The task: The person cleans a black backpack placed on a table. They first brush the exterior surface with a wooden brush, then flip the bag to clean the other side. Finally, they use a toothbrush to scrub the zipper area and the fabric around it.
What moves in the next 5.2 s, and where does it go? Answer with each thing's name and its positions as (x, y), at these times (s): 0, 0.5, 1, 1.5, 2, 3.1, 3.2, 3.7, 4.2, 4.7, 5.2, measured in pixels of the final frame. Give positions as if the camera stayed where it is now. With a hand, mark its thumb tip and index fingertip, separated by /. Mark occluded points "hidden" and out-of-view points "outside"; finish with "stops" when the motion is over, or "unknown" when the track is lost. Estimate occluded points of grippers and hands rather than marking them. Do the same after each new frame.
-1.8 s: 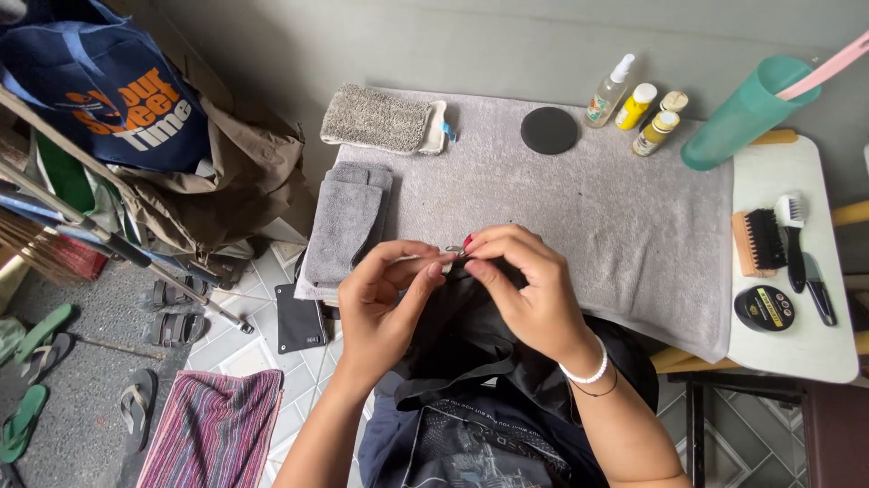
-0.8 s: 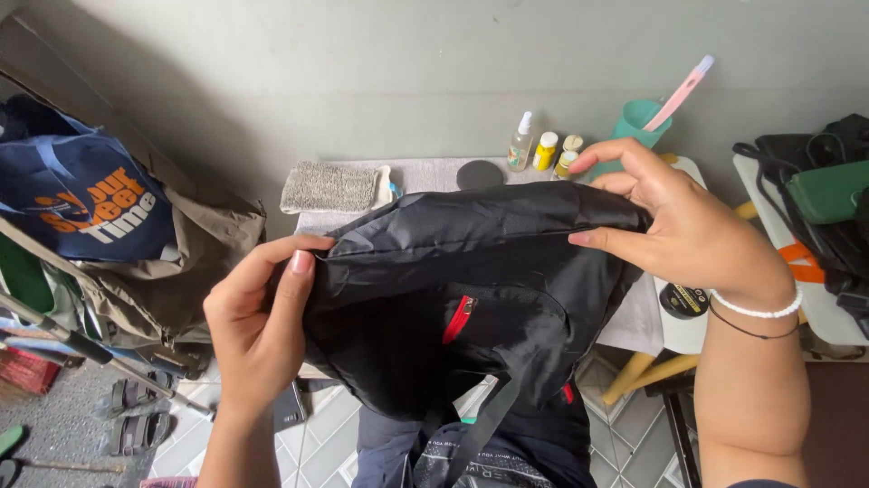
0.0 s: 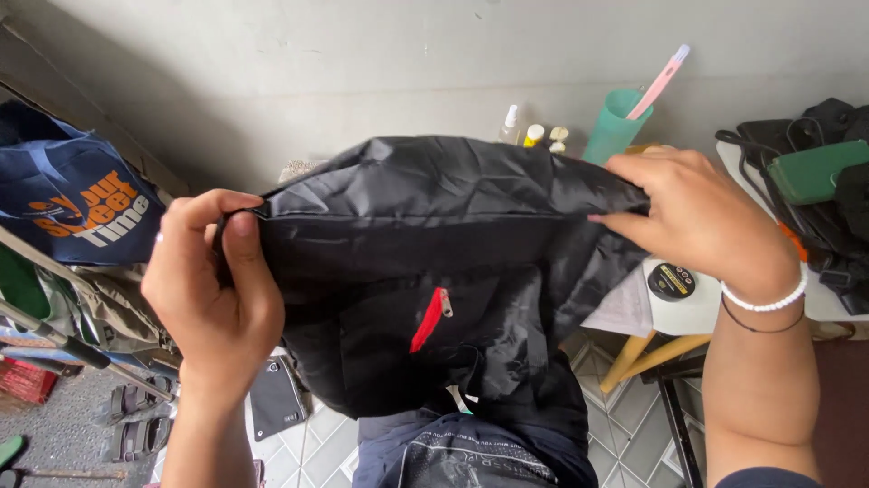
black backpack with red zippers: (434, 271) (425, 262) (451, 277) (482, 384) (491, 381) (493, 399) (492, 396) (485, 391) stops
left hand: (232, 214)/(245, 204) (206, 198)/(215, 199) (249, 205)/(251, 185) (362, 343)/(361, 339) (398, 341)/(417, 326) (402, 295)/(410, 285) (401, 293)/(409, 284) (399, 294)/(406, 284) stops
right hand: (598, 221)/(619, 202) (612, 184)/(591, 179) (638, 183)/(620, 179) (597, 318)/(592, 327) (581, 327)/(607, 327) (478, 231)/(474, 234) (461, 244)/(459, 248) (463, 246)/(461, 255) (576, 247)/(571, 240) (589, 248)/(581, 245) (643, 381)/(637, 374)

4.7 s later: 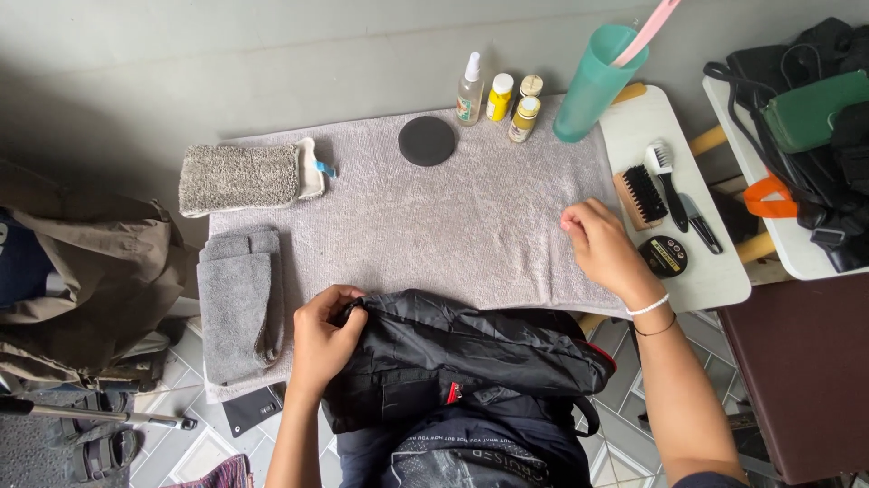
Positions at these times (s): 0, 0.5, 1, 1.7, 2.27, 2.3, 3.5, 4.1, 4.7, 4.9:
black backpack with red zippers: (462, 358) (460, 356) (450, 378) (460, 284) (453, 272) (456, 273) (456, 261) stops
left hand: (356, 311)/(364, 298) (354, 310)/(363, 304) outside (311, 219)/(270, 187) (428, 274)/(369, 200) (426, 276)/(368, 199) (395, 239)/(358, 194) (393, 226)/(353, 181) (396, 238)/(365, 194) (407, 247)/(363, 187)
right hand: (570, 226)/(562, 223) (630, 363)/(623, 355) (526, 422)/(548, 324) (582, 174)/(582, 147) (481, 219)/(500, 171) (480, 218)/(501, 170) (509, 197)/(526, 159) (504, 192)/(521, 156) (506, 191)/(510, 161) (492, 203)/(502, 168)

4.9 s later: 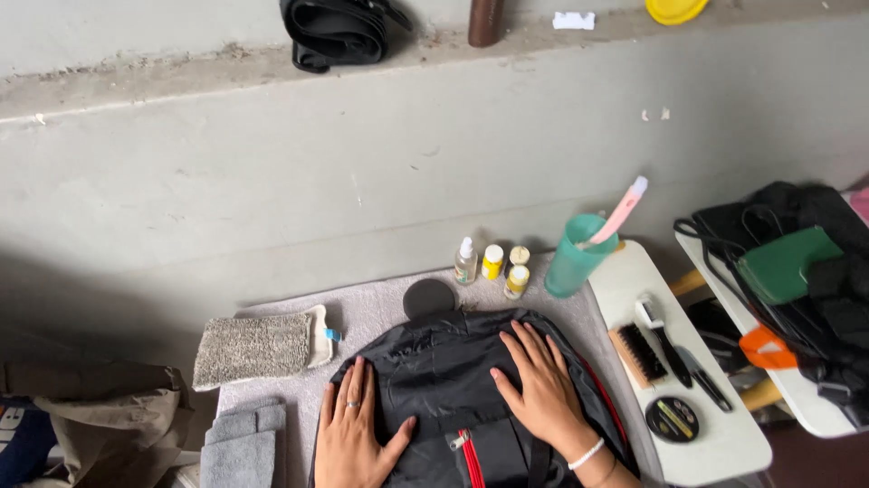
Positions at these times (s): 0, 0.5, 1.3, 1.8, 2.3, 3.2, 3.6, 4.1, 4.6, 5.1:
wooden brush with black bristles: (637, 357) (637, 357) (637, 357) (637, 357) (637, 357) (492, 358) (505, 375) (531, 389) (480, 408) (439, 403)
left hand: (414, 422)/(370, 364) (410, 429)/(388, 380) (402, 417)/(374, 378) (402, 417)/(374, 379) (402, 416)/(376, 380) (422, 436)/(380, 377) (429, 453)/(380, 373) (429, 450)/(384, 371) (412, 435)/(398, 409) (400, 464)/(358, 434)
right hand: (494, 371)/(500, 333) (499, 372)/(505, 339) (602, 213)/(586, 215) (603, 204)/(588, 207) (610, 234)/(615, 230) (491, 369)/(476, 343) (500, 391)/(495, 362) (528, 401)/(521, 377) (479, 426)/(467, 395) (441, 417)/(427, 399)

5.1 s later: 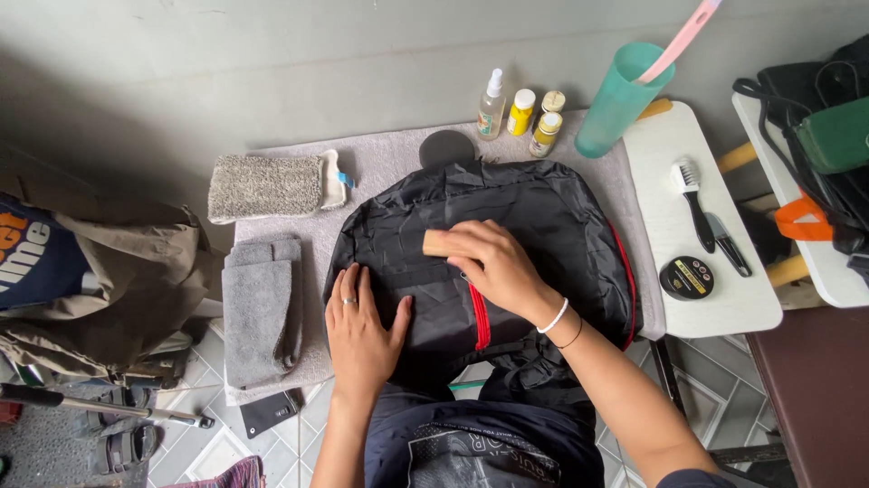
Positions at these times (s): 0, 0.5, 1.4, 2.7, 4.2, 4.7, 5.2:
wooden brush with black bristles: (451, 245) (420, 219) (381, 252) (558, 244) (537, 277) (514, 251) (448, 268)
left hand: (409, 299)/(368, 271) (413, 302)/(353, 265) (417, 306)/(311, 274) (417, 306)/(362, 275) (418, 307)/(363, 277) (418, 306)/(363, 277) (417, 304)/(334, 263)
right hand: (452, 259)/(439, 240) (420, 234)/(406, 208) (382, 268)/(374, 249) (549, 249)/(559, 244) (527, 290)/(531, 268) (502, 265)/(512, 242) (446, 283)/(441, 259)

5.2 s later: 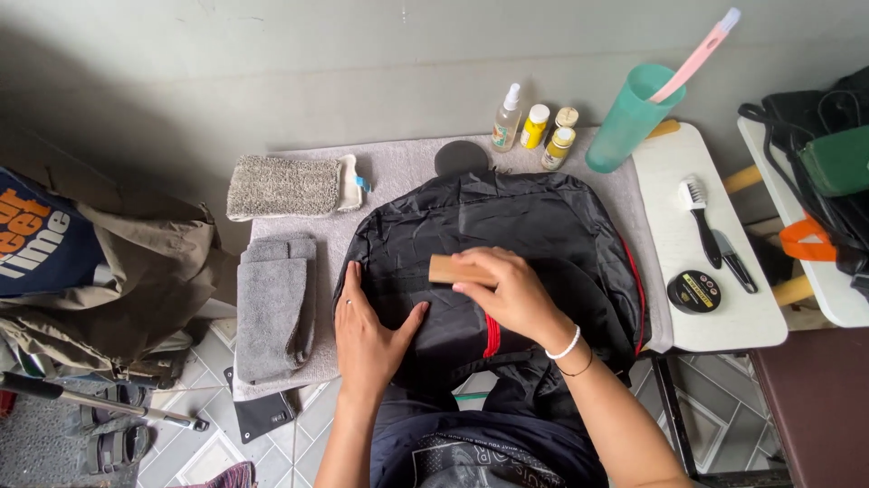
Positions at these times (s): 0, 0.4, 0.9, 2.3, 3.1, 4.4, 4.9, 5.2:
black backpack with red zippers: (489, 282) (489, 282) (489, 282) (489, 282) (549, 357) (483, 310) (473, 283) (469, 283)
wooden brush with black bristles: (460, 271) (431, 254) (392, 272) (635, 304) (834, 366) (657, 253) (610, 227) (558, 250)
left hand: (428, 305)/(349, 261) (425, 307)/(339, 262) (423, 307)/(324, 267) (421, 306)/(374, 269) (667, 357)/(661, 324) (342, 344)/(331, 365) (451, 313)/(459, 296) (451, 324)/(425, 285)
right hand: (458, 285)/(453, 262) (428, 268)/(425, 246) (392, 283)/(387, 266) (605, 312)/(640, 316) (783, 362)/(799, 345) (611, 289)/(640, 273) (587, 225)/(621, 230) (517, 259)/(546, 236)

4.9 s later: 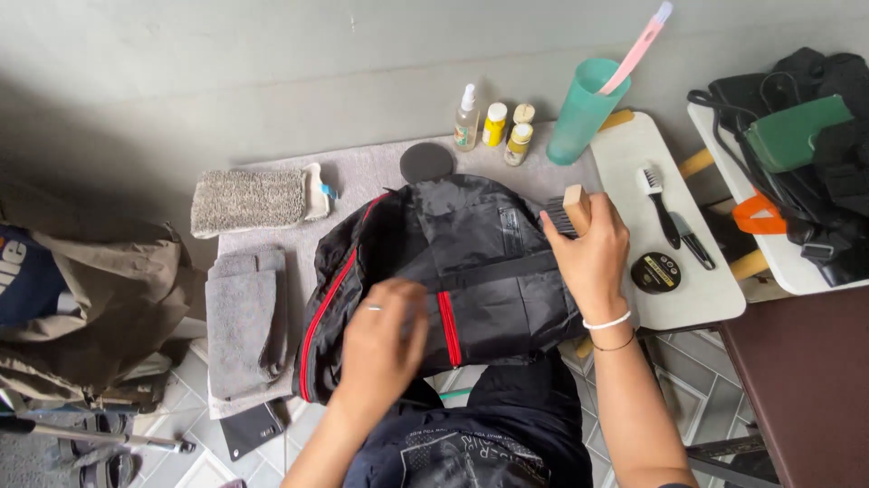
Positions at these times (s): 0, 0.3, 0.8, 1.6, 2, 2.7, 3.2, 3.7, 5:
wooden brush with black bristles: (572, 213) (524, 239) (563, 220) (445, 272) (434, 278) (419, 261) (422, 264) (517, 263) (586, 201)
left hand: (422, 308)/(428, 291) (425, 320)/(397, 283) (395, 299)/(380, 288) (391, 303)/(366, 277) (391, 302)/(356, 268) (367, 310)/(360, 306) (363, 309)/(358, 306) (363, 320)/(378, 293) (367, 318)/(377, 288)
right hand: (550, 213)/(581, 215) (486, 251)/(513, 226) (560, 223)/(577, 196) (440, 278)/(433, 248) (426, 291)/(416, 266) (414, 275)/(404, 253) (417, 279)/(411, 255) (505, 273)/(510, 246) (591, 195)/(603, 172)

